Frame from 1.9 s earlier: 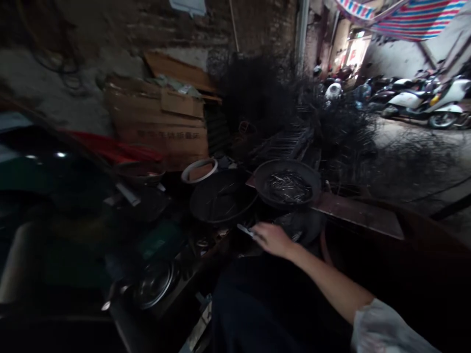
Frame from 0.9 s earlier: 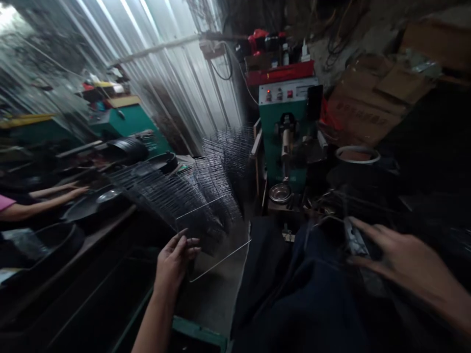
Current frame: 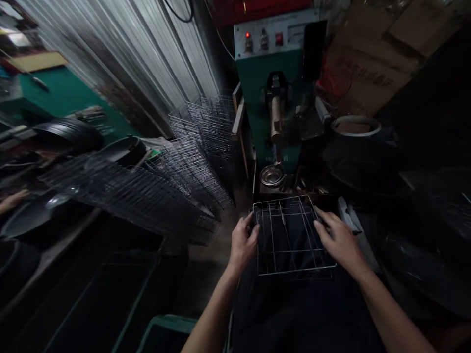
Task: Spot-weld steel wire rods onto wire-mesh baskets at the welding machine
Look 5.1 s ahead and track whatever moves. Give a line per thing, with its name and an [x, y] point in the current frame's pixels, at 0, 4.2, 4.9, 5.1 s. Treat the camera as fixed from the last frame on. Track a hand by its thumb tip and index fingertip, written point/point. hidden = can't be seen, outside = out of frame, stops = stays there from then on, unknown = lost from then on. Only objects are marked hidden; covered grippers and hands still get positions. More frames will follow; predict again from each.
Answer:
wire-mesh basket: [291, 235] [288, 259] [294, 246] [293, 245]
left hand: [259, 224]/[257, 212] [231, 261]/[229, 241] [259, 251]/[260, 241] [257, 248]/[258, 236]

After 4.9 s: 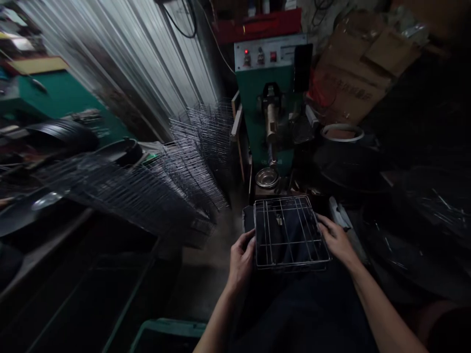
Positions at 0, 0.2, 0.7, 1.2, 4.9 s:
wire-mesh basket: [288, 232] [287, 232] [288, 233] [288, 234] [292, 216]
left hand: [257, 236]/[258, 229] [255, 234]/[255, 226] [258, 229]/[257, 217] [259, 230]/[256, 218] [241, 213]/[249, 202]
right hand: [319, 224]/[312, 214] [316, 226]/[310, 217] [315, 226]/[310, 217] [316, 228]/[310, 221] [321, 190]/[316, 179]

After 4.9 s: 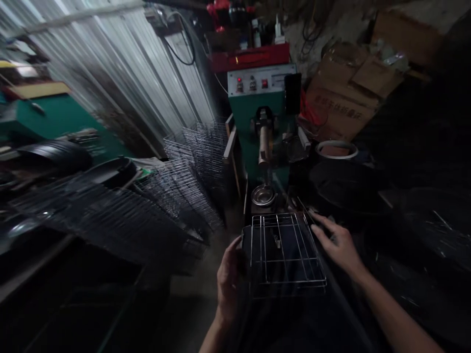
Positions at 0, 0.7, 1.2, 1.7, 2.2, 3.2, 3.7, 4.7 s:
wire-mesh basket: [284, 255] [283, 254] [282, 252] [283, 257] [280, 264] [295, 258] [292, 241] [291, 238]
left hand: [225, 256]/[238, 237] [251, 246]/[251, 237] [252, 250]/[252, 237] [250, 262]/[251, 243] [247, 241]/[244, 209] [281, 254]/[288, 212] [285, 239]/[280, 209] [281, 239]/[280, 209]
right hand: [315, 225]/[310, 210] [311, 241]/[305, 233] [307, 244]/[302, 237] [315, 263]/[307, 241] [319, 287]/[313, 247] [391, 265]/[387, 258] unknown

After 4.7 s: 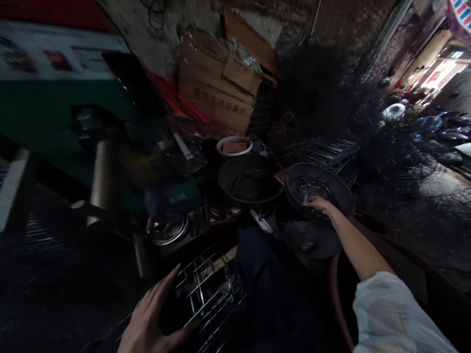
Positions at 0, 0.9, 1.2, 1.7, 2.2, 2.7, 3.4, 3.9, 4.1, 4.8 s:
wire-mesh basket: [206, 297] [178, 338] [135, 310] [131, 302] [126, 289] [133, 283] [133, 282] [132, 284] [134, 285] [130, 269]
bunch of short steel rods: [309, 199] [313, 197] [264, 208] [182, 274] [173, 278] [171, 275] [164, 266] [166, 263] [169, 259] [158, 249]
left hand: [192, 312]/[178, 266] [192, 344]/[175, 276] [156, 329]/[140, 284] [147, 311]/[132, 279] [139, 309]/[120, 280] [143, 304]/[128, 273] [134, 294]/[122, 263] [135, 289]/[124, 261] [135, 293]/[124, 261] [128, 274]/[121, 247]
right hand: [302, 201]/[307, 204] [305, 195]/[311, 199] [261, 215]/[265, 211] [171, 280]/[162, 280] [170, 279]/[147, 282] [168, 277]/[147, 280] [154, 270]/[138, 270] [151, 268]/[143, 268] [150, 267]/[147, 268] [143, 253]/[145, 255]

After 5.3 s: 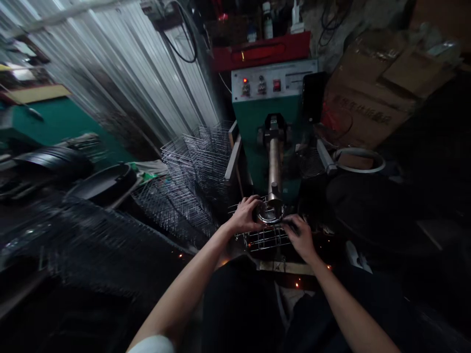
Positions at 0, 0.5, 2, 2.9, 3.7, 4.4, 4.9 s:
wire-mesh basket: [265, 227] [263, 226] [305, 250] [307, 241] [304, 232] [306, 234] [308, 235]
bunch of short steel rods: [290, 227] [290, 226] [300, 280] [296, 257] [294, 251] [291, 247] [289, 249]
left hand: [264, 228]/[264, 205] [264, 226]/[266, 202] [293, 270]/[276, 227] [294, 262]/[276, 223] [291, 255]/[272, 218] unknown
right hand: [282, 223]/[282, 224] [284, 222]/[282, 223] [301, 280]/[289, 278] [295, 259]/[281, 253] [290, 250]/[278, 246] [287, 247]/[278, 244] [285, 247]/[276, 246]

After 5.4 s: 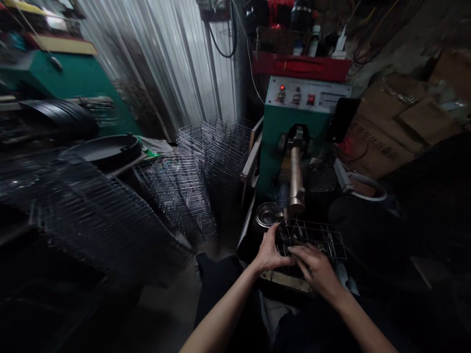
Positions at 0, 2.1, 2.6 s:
wire-mesh basket: [311, 242] [297, 224] [299, 226]
bunch of short steel rods: [298, 256] [299, 229] [304, 231]
left hand: [293, 263]/[280, 223] [287, 233]/[277, 201] [287, 233]/[277, 202]
right hand: [298, 257]/[287, 251] [295, 226]/[294, 227] [300, 227]/[296, 226]

